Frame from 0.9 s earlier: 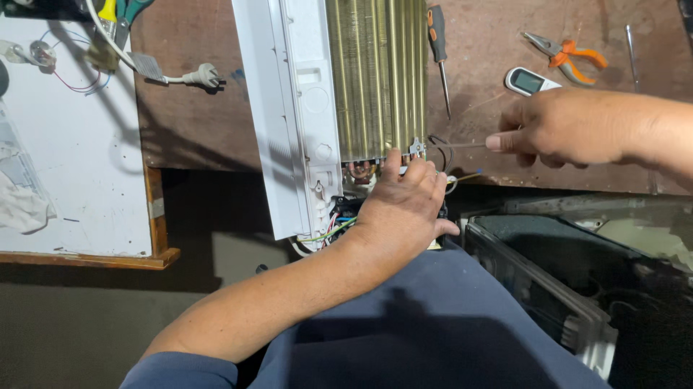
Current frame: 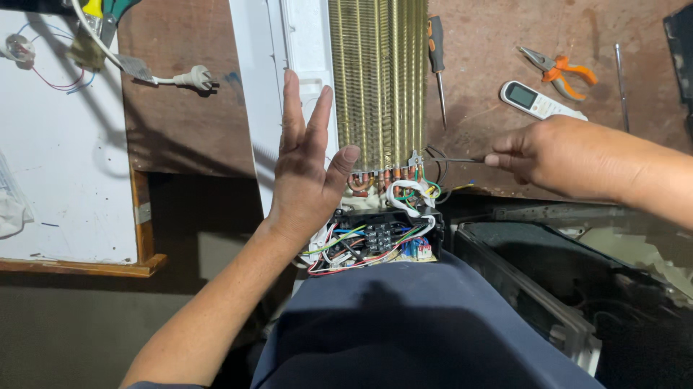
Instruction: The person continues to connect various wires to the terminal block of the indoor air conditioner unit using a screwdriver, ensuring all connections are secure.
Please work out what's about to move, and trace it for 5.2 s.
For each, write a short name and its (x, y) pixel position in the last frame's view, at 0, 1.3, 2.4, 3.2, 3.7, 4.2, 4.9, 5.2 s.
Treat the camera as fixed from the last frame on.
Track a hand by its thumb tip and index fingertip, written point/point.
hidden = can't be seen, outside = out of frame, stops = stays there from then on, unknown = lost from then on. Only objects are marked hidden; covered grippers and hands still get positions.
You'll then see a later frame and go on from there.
screwdriver with red and grey handle: (496, 161) (503, 159) (487, 95) stops
yellow wire: (453, 190) (453, 190) (421, 181) (428, 186) (427, 188) (426, 183) (422, 174) (436, 174)
white-sleeved wire bundle: (409, 197) (409, 197) (438, 203) (427, 204) (427, 204) (425, 203) (431, 201) (433, 201)
left hand: (355, 150)/(329, 93) (328, 143)/(315, 93) (433, 208)/(427, 201) (425, 215)/(424, 199) (422, 215)/(423, 199) (424, 212)/(422, 198) (423, 210)/(424, 201) (425, 209)/(426, 201)
right hand: (501, 165)/(510, 172) (502, 158)/(471, 157) (436, 193)/(431, 184) (432, 185)/(434, 171) (427, 180)/(431, 173) (424, 169)/(431, 161) (436, 175)/(434, 167) (451, 175)/(449, 161)

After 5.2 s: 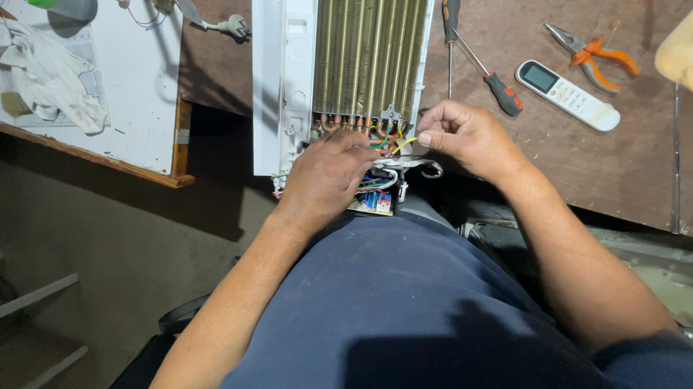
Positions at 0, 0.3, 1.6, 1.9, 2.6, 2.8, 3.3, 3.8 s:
yellow wire: (410, 142) (435, 130) (424, 118) stops
grey-sleeved sensor cable: (425, 121) (425, 121) (465, 88) (418, 94) (452, 134) (441, 148) (417, 152) (405, 154)
white-sleeved wire bundle: (396, 163) (389, 161) (382, 161) (387, 173) (395, 179) (395, 178) (394, 177) (386, 166)
left hand: (374, 161)/(378, 155) (363, 155)/(367, 137) (357, 159)/(367, 147) (365, 178)/(377, 169) (369, 198)/(378, 194) (370, 197)/(379, 193) (370, 195)/(378, 189) (336, 151)/(343, 150)
right hand: (418, 142)/(420, 129) (441, 136)/(447, 128) (448, 111)/(434, 112) (397, 116)/(386, 108) (456, 137)/(450, 141) (443, 153)/(440, 156) (417, 153)/(416, 164) (395, 149)/(398, 160)

